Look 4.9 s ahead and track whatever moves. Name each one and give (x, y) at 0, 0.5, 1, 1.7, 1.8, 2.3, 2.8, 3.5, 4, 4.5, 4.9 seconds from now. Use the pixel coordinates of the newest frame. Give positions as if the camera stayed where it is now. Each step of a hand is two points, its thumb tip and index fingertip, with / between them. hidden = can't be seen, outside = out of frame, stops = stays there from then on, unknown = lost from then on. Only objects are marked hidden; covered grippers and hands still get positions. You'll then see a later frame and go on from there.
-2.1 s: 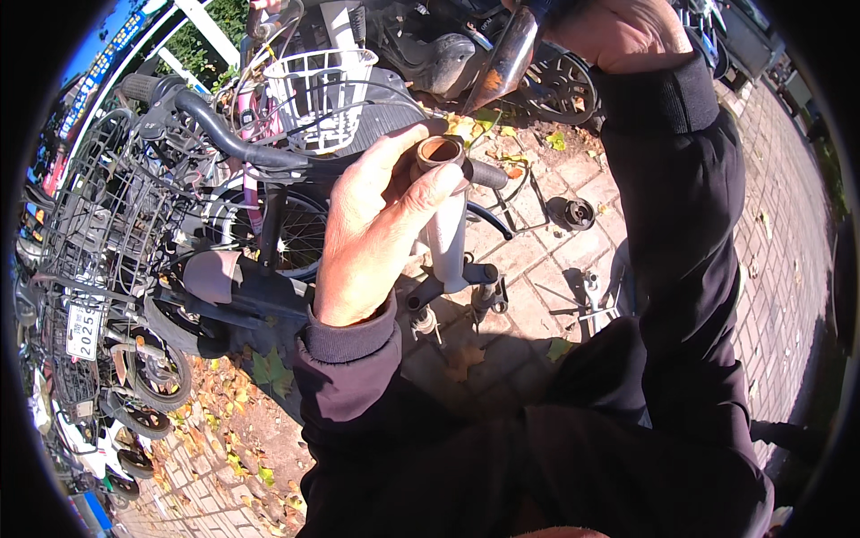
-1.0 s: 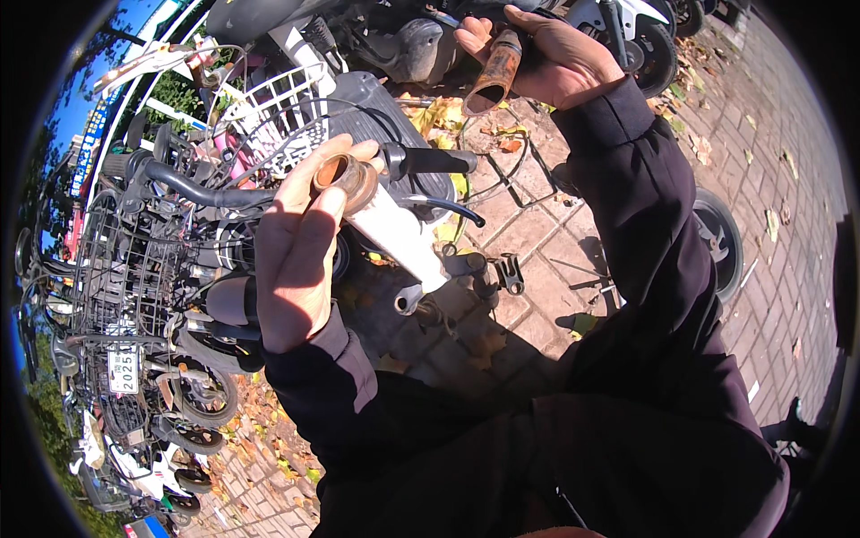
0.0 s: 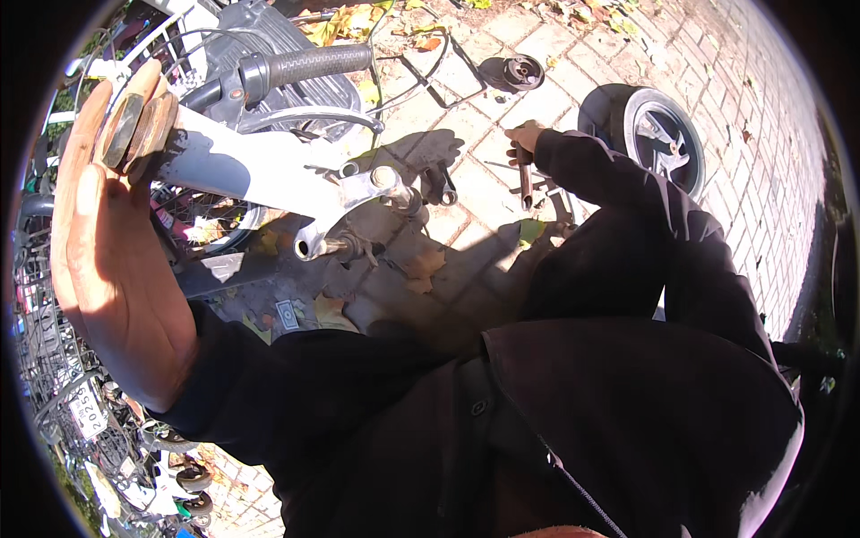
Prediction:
rusty metal stem tube: (524, 178) hidden hidden (466, 232) stops
metal headset locknut: (121, 130) (90, 133) (109, 124) (148, 109) (153, 108) (149, 106) (145, 104) (120, 125) (141, 110) (137, 117) (138, 109)
dark two-pronged bracket with ring hole: (438, 183) (438, 183) (430, 178) (435, 178) (436, 179) (447, 156) (422, 80) (275, 72) (300, 88) (298, 101) (254, 111)
left hand: (73, 216)/(99, 152) (73, 232)/(71, 183) (89, 177)/(115, 140) (112, 128)/(156, 66) (113, 132)/(162, 75) (76, 175)/(129, 70) (162, 130)/(181, 137) (112, 146)/(162, 38) (139, 106)/(150, 88) (116, 158)/(155, 81) (149, 98)/(166, 50)
right hand: (501, 129)/(505, 136) (503, 146)/(510, 140) (454, 179)/(445, 178) (462, 178)/(448, 174) (459, 180)/(452, 177) (457, 153)/(463, 153) (465, 63)/(467, 81) (390, 29)/(352, 76) (391, 58)/(357, 97) (388, 66)/(368, 107) (384, 64)/(351, 106)

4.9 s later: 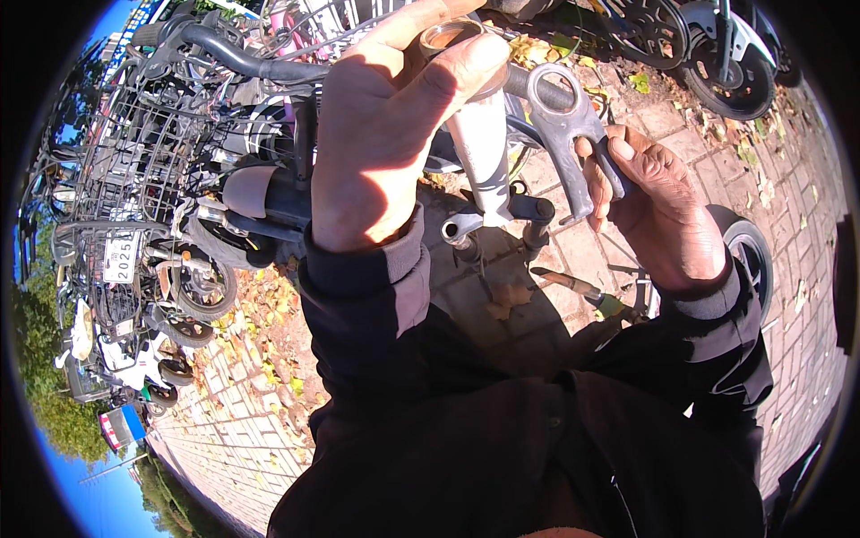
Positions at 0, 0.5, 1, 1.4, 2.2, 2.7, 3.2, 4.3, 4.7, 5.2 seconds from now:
metal headset locknut: (451, 38) (454, 40) (457, 44) (450, 32) (454, 38) (453, 35) (441, 35) (458, 47) (448, 82) (437, 57)
dark two-pronged bracket with ring hole: (568, 126) (581, 113) (576, 116) (584, 111) (597, 98) (680, 70) hidden hidden hidden hidden
left hand: (492, 46)/(488, 12) (507, 24)/(521, 21) (440, 36)/(450, 2) (469, 43)/(461, 28) (494, 44)/(503, 14) (509, 40)/(489, 11) (445, 31)/(452, 5) (502, 59)/(485, 31) (480, 109)/(466, 56) (477, 81)/(458, 32)
right hand: (631, 145)/(593, 155) (655, 135)/(598, 138) (647, 135)/(593, 132) (659, 129)/(595, 131) (669, 120)/(598, 71) (738, 150)/(669, 84) unknown

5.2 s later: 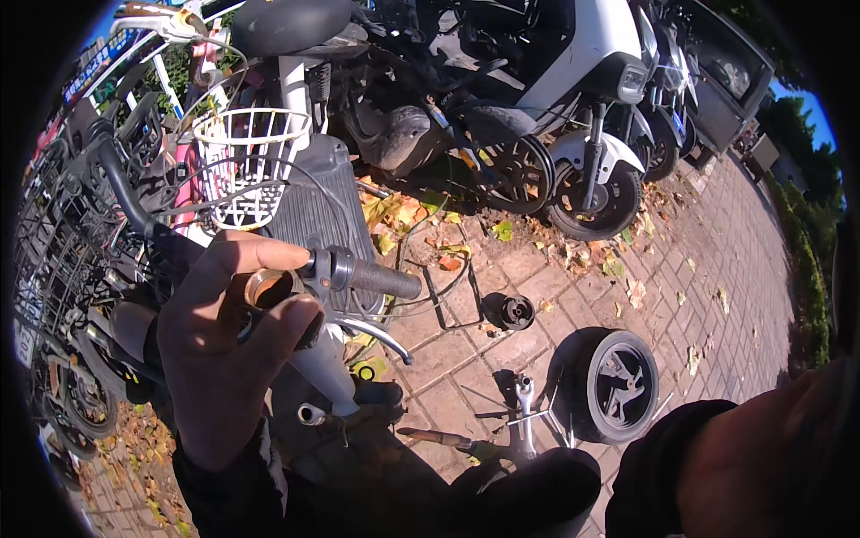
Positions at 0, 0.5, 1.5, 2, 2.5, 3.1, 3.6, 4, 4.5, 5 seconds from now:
metal headset locknut: (271, 288) (287, 277) (212, 272) (223, 296) (247, 301) (250, 289) (237, 279) (239, 282) (265, 292) (204, 283)
dark two-pronged bracket with ring hole: hidden hidden (297, 327) (275, 346) (285, 342) (293, 345) (286, 344) (289, 337) (292, 346) (296, 335)
left hand: (304, 312)/(291, 259) (303, 314)/(309, 238) (217, 286)/(222, 243) (242, 326)/(218, 262) (272, 338)/(256, 267) (265, 308)/(259, 264) (243, 294)/(250, 268) (254, 299)/(250, 267) (282, 316)/(264, 271) (225, 303)/(201, 255)

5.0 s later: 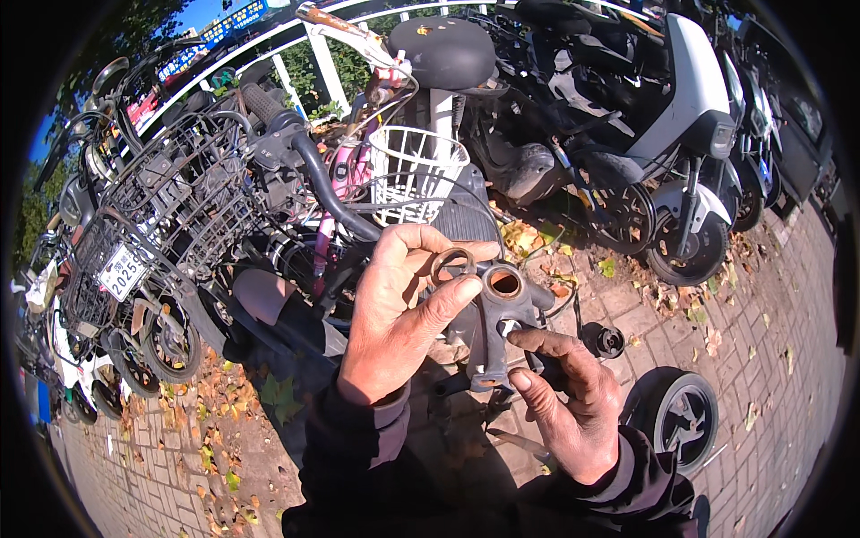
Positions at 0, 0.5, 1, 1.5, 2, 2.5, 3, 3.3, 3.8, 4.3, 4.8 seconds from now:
metal headset locknut: (453, 266) (431, 285) hidden hidden hidden hidden hidden hidden hidden hidden hidden
left hand: (476, 281)/(447, 247) (451, 299)/(459, 275) (481, 344)/(502, 325) (474, 348)/(498, 326) (483, 359)/(500, 343) (489, 353)/(512, 328) (482, 352)/(503, 326) (476, 352)/(502, 331) (470, 349)/(496, 324) (475, 349)/(496, 324) (462, 360)/(489, 336)
right hand: (511, 379)/(518, 348) (519, 375)/(518, 351) (544, 358)/(531, 330) (537, 371)/(525, 346) (530, 380)/(528, 361) (550, 370)/(539, 347) (542, 366)/(531, 344) (544, 362)/(528, 344) (545, 365)/(530, 349) (546, 361)/(530, 343) (536, 380)/(524, 353)

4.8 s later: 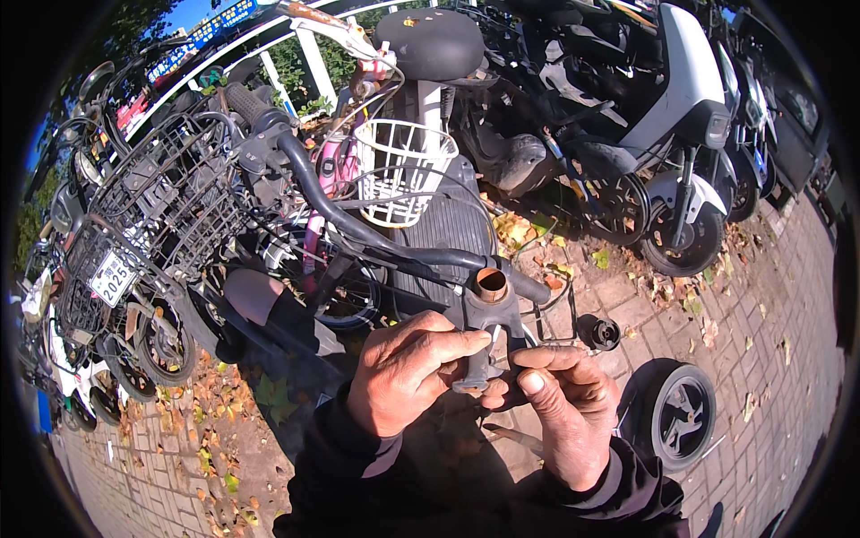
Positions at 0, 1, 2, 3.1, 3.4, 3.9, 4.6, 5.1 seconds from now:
metal headset locknut: hidden (424, 232) (507, 219) (495, 276) (493, 277) (492, 293) (490, 307) (483, 297)
dark two-pronged bracket with ring hole: (493, 317) (490, 318) (490, 318) (488, 316) (488, 315) (496, 328) (482, 331) (482, 331)
left hand: (452, 358)/(479, 334) (413, 205)/(442, 202) (467, 239)/(470, 227) (473, 275)/(484, 248) (473, 277)/(481, 246) (469, 303)/(484, 273) (389, 440)/(385, 409) outside
right hand: (529, 380)/(516, 352) (512, 291)/(525, 239) (531, 232)/(493, 205) (500, 311)/(488, 263) (500, 310)/(485, 265) (505, 326)/(482, 273) (502, 337)/(488, 279) (502, 327)/(478, 275)

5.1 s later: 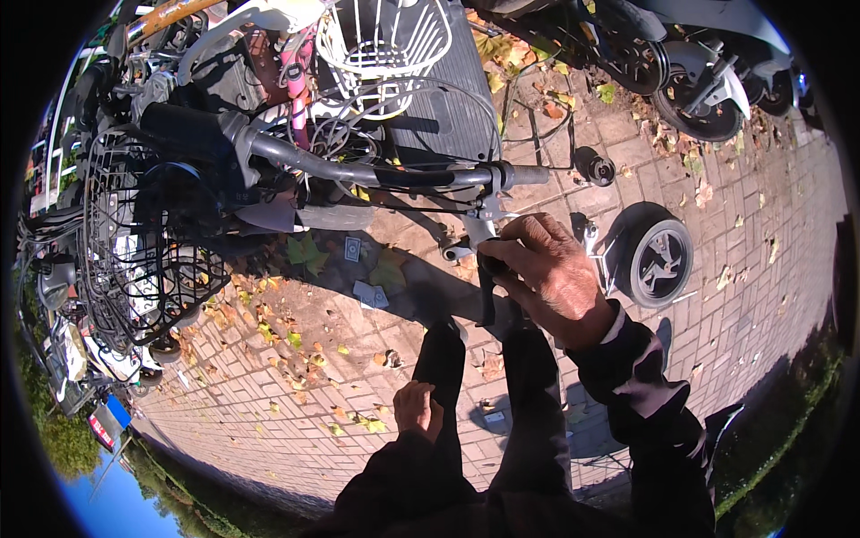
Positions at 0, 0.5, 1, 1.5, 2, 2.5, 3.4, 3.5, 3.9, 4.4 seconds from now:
right hand: (506, 280)/(489, 249) (509, 278)/(497, 245) (508, 276)/(505, 242) (509, 280)/(508, 244) (507, 279)/(500, 242) (498, 280)/(511, 245) (493, 278)/(503, 234) (493, 280)/(500, 236) (492, 279)/(515, 248) (509, 272)/(521, 242)

